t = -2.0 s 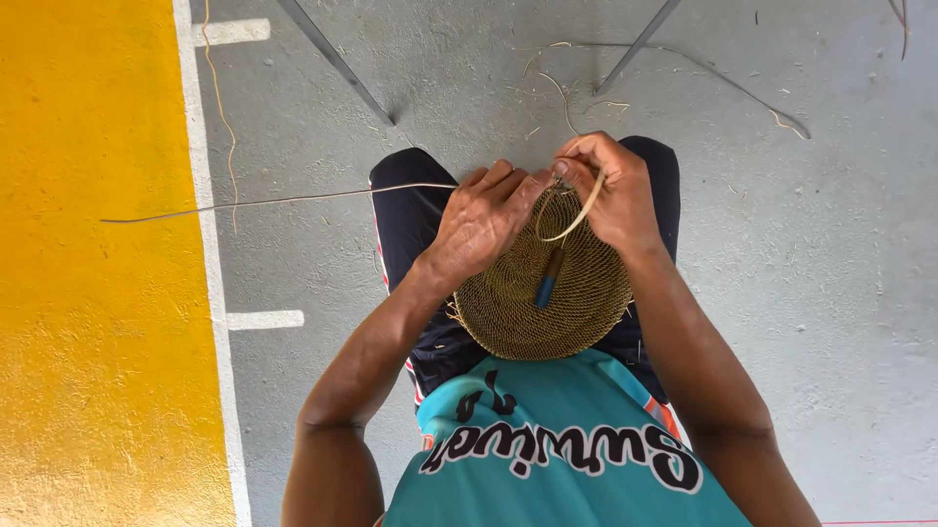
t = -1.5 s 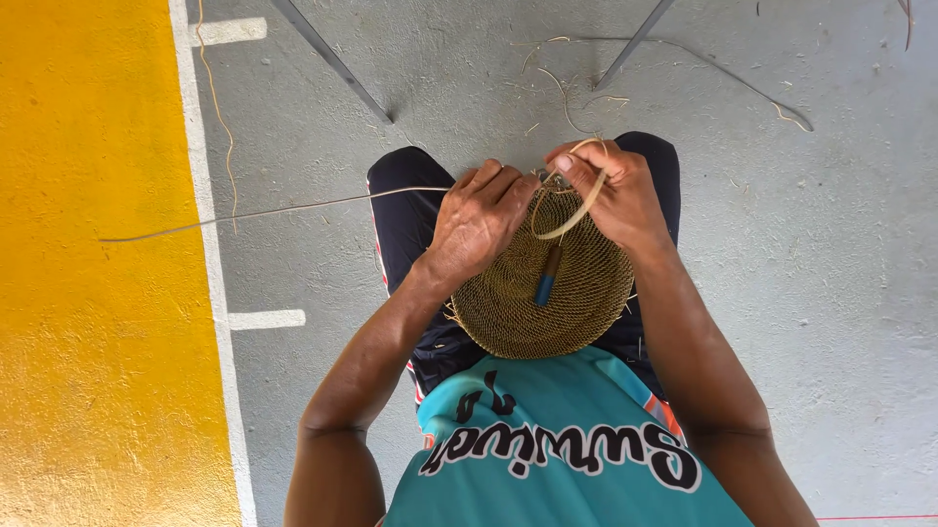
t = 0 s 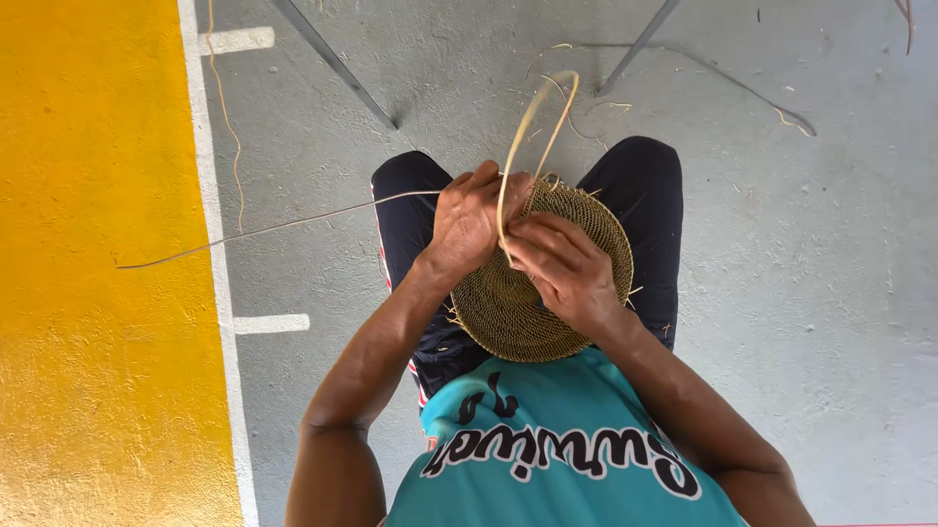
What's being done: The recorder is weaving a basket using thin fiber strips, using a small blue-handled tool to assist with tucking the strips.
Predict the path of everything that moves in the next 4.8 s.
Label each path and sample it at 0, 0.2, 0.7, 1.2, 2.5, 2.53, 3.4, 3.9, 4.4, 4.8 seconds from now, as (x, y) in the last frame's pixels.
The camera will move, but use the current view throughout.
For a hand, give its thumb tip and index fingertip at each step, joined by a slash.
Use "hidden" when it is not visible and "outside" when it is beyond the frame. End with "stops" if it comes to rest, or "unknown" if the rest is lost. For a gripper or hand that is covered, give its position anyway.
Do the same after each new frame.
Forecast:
pale flat weaving strip: (523, 129) (539, 156) (583, 86) (624, 46) (601, 236) (603, 233) (594, 240) (579, 213) (529, 263) (516, 251)
long dark thin fiber strip: (278, 225) (269, 217) (273, 230) (268, 227) (271, 206) (277, 206) (278, 212) (261, 209) (249, 230) (265, 237)
left hand: (525, 197)/(520, 180) (522, 193)/(516, 182) (510, 188)/(513, 175) (511, 193)/(521, 170) (525, 205)/(535, 185) (525, 204)/(534, 184) (526, 209)/(542, 172) (526, 204)/(528, 184) (517, 187)/(513, 177) (519, 193)/(513, 179)
right hand: (513, 260)/(511, 237) (515, 262)/(511, 256) (562, 228)/(557, 206) (540, 155)/(533, 156) (555, 163)/(552, 152) (556, 167)/(554, 156) (556, 178)/(559, 167) (554, 181)/(555, 172) (518, 307)/(516, 296) (513, 308)/(513, 300)

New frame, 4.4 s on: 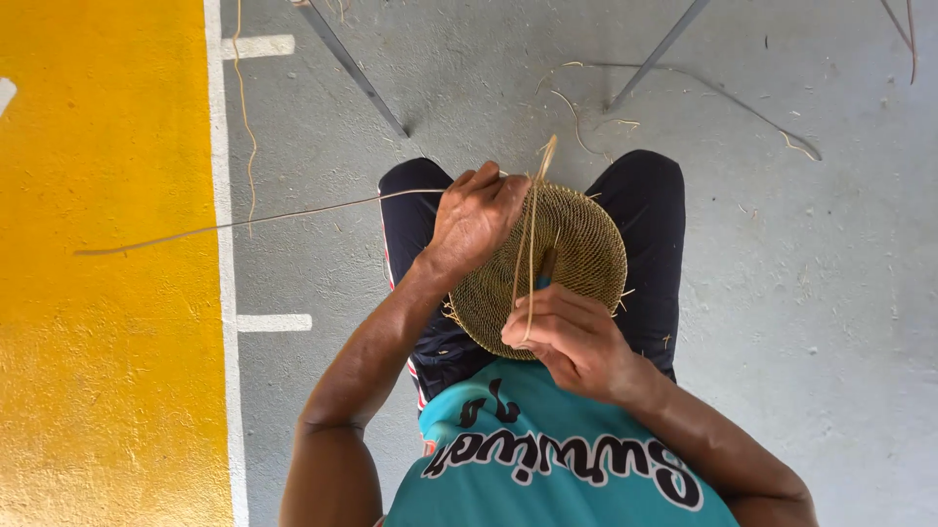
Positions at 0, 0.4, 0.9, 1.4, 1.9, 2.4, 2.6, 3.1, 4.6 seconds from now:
pale flat weaving strip: (531, 263) (518, 251) (557, 242) (556, 164) (740, 225) (641, 294) (680, 310) (632, 305) (708, 295)
long dark thin fiber strip: (261, 220) (275, 227) (268, 231) (277, 256) (231, 171) (270, 202) (307, 304) (288, 252) (240, 342)
left hand: (522, 192)/(519, 182) (524, 197)/(519, 184) (525, 196)/(516, 187) (519, 205)/(514, 201) (525, 208)/(532, 189) (502, 204)/(478, 189) (506, 223)/(489, 220) (472, 208)/(457, 203) (478, 255)/(458, 262)
right hand: (518, 306)/(517, 295) (513, 307)/(513, 299) (517, 274)/(505, 262) (519, 269)/(522, 263) (561, 204)/(565, 187) (559, 202)/(569, 194) (567, 198)/(577, 193) (553, 204)/(566, 193) (520, 221)/(535, 202)

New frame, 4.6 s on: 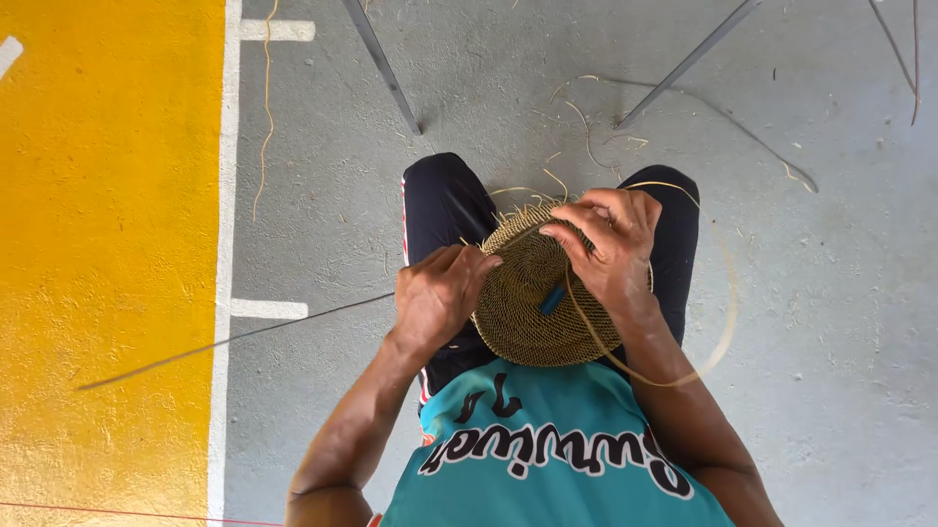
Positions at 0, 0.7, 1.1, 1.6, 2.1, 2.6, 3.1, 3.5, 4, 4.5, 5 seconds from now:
pale flat weaving strip: (728, 325) (614, 263) (622, 274) (655, 272) (693, 311) (734, 116) (656, 89) (655, 111) (612, 83) (540, 233) (611, 254)
long dark thin fiber strip: (249, 334) (262, 324) (305, 272) (329, 231) (321, 239) (318, 227) (338, 256) (341, 257) (335, 260) (300, 254) (348, 261)
left hand: (498, 262)/(476, 267) (493, 248)/(471, 247) (540, 221)/(534, 198) (558, 207)/(553, 195) (560, 202)/(558, 195) (553, 208)/(564, 195) (548, 204)/(585, 188) (546, 198)/(577, 182) (542, 198)/(571, 177) (533, 211)/(555, 191) (551, 212)/(555, 183)
right hand: (543, 231)/(560, 213) (599, 218)/(612, 199) (603, 220)/(605, 207) (593, 230)/(611, 206) (591, 208)/(592, 199) (587, 209)/(592, 208) (591, 185)/(602, 175) (555, 250)/(544, 245) (566, 211)/(562, 201) (557, 164)/(551, 146) (582, 186)/(586, 181)

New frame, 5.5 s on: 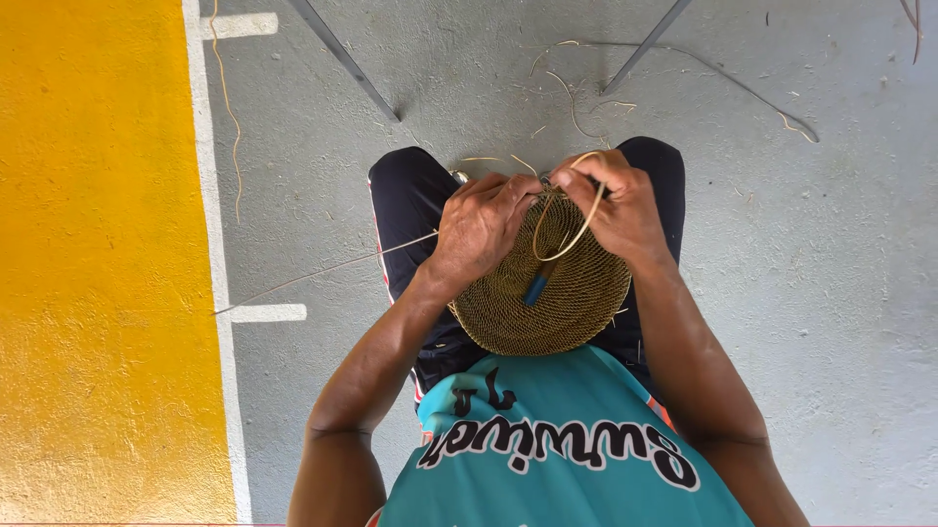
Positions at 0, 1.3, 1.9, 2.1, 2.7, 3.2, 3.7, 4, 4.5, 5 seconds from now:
pale flat weaving strip: (586, 222) (554, 163) (561, 210) (539, 207) (560, 126) (598, 60) (555, 71) (490, 309) (582, 264) (604, 259)
long dark thin fiber strip: (325, 271) (330, 284) (328, 294) (331, 294) (347, 277) (313, 287) (335, 291) (333, 294) (310, 279) (320, 284)
left hand: (533, 200)/(531, 186) (523, 202)/(553, 179) (539, 220)/(552, 181) (530, 206)/(547, 178) (515, 203)/(540, 178) (512, 198)/(531, 168) (513, 190)/(532, 165) (509, 181)/(531, 157) (528, 213)/(536, 185) (531, 213)/(527, 189)
right hand: (559, 179)/(559, 179) (567, 183)/(569, 173) (513, 259)/(511, 244) (512, 263)/(509, 259) (535, 263)/(544, 227) (543, 154)/(539, 157) (534, 190)/(533, 186) (462, 444)/(459, 418) (556, 176)/(553, 164) (554, 192)/(555, 181)

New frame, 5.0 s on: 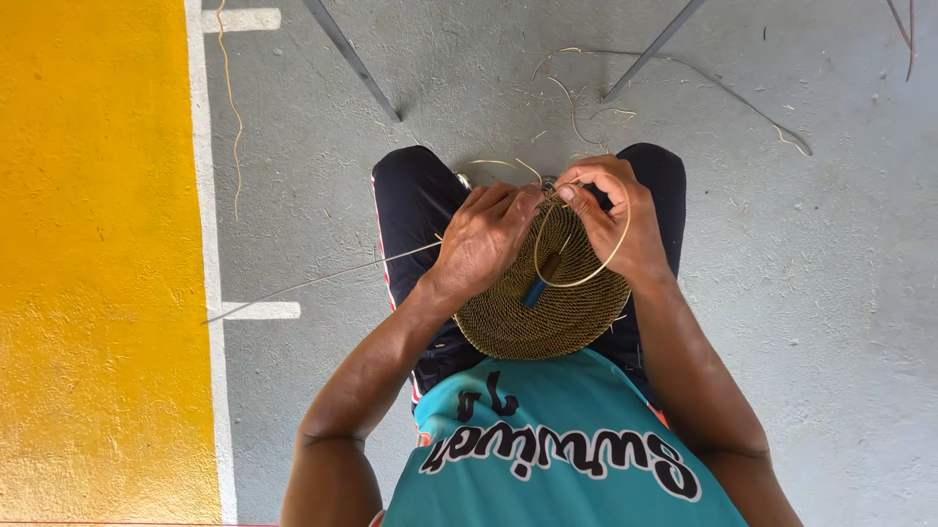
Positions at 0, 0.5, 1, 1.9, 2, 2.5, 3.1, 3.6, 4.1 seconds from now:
pale flat weaving strip: (608, 261) (616, 234) (613, 228) (582, 213) (586, 211) (589, 212) (569, 184) (552, 233) (548, 249)
left hand: (537, 213)/(534, 189) (537, 213)/(537, 189) (537, 212)/(535, 191) (533, 202)/(531, 191) (536, 203)/(533, 191) (536, 199)/(532, 193) (526, 207)/(560, 183) (531, 197)/(554, 178) (529, 196)/(550, 179)
right hand: (560, 192)/(561, 182) (560, 186)/(562, 186) (560, 188)/(562, 188) (658, 175)/(661, 159) (613, 194)/(617, 180) (572, 210)/(574, 199) (558, 168)/(561, 165) (538, 267)/(532, 261) (523, 295)/(513, 291)

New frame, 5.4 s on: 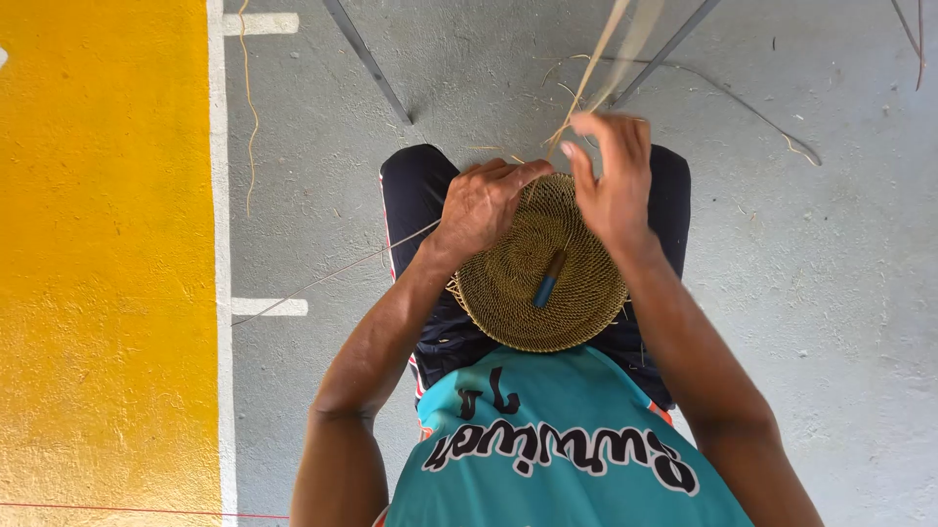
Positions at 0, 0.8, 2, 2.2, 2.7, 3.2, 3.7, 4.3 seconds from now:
blue-handled awl: (548, 280) (548, 280) (548, 280) (548, 280) (548, 280) (548, 280) (525, 274) (696, 150)
pale flat weaving strip: (623, 59) (549, 223) (618, 231) (622, 217) (613, 234) (660, 264) (503, 340) (539, 299)
long dark thin fiber strip: (337, 271) (304, 242) (332, 265) (333, 266) (331, 264) (314, 255) (291, 221) (326, 216)
left hand: (523, 182)/(544, 164) (538, 200)/(564, 178) (536, 208)/(542, 179) (537, 207)/(541, 178) (541, 205)/(544, 179) (531, 195)/(537, 177) (540, 194)/(544, 180) (535, 217)/(557, 190)
right hand: (556, 152)/(560, 130) (564, 155)/(558, 136) (556, 192)/(561, 185) (555, 193)/(560, 191) (557, 195)/(559, 192) (647, 171)/(658, 167) (543, 275)/(531, 254) (677, 177)/(688, 146)

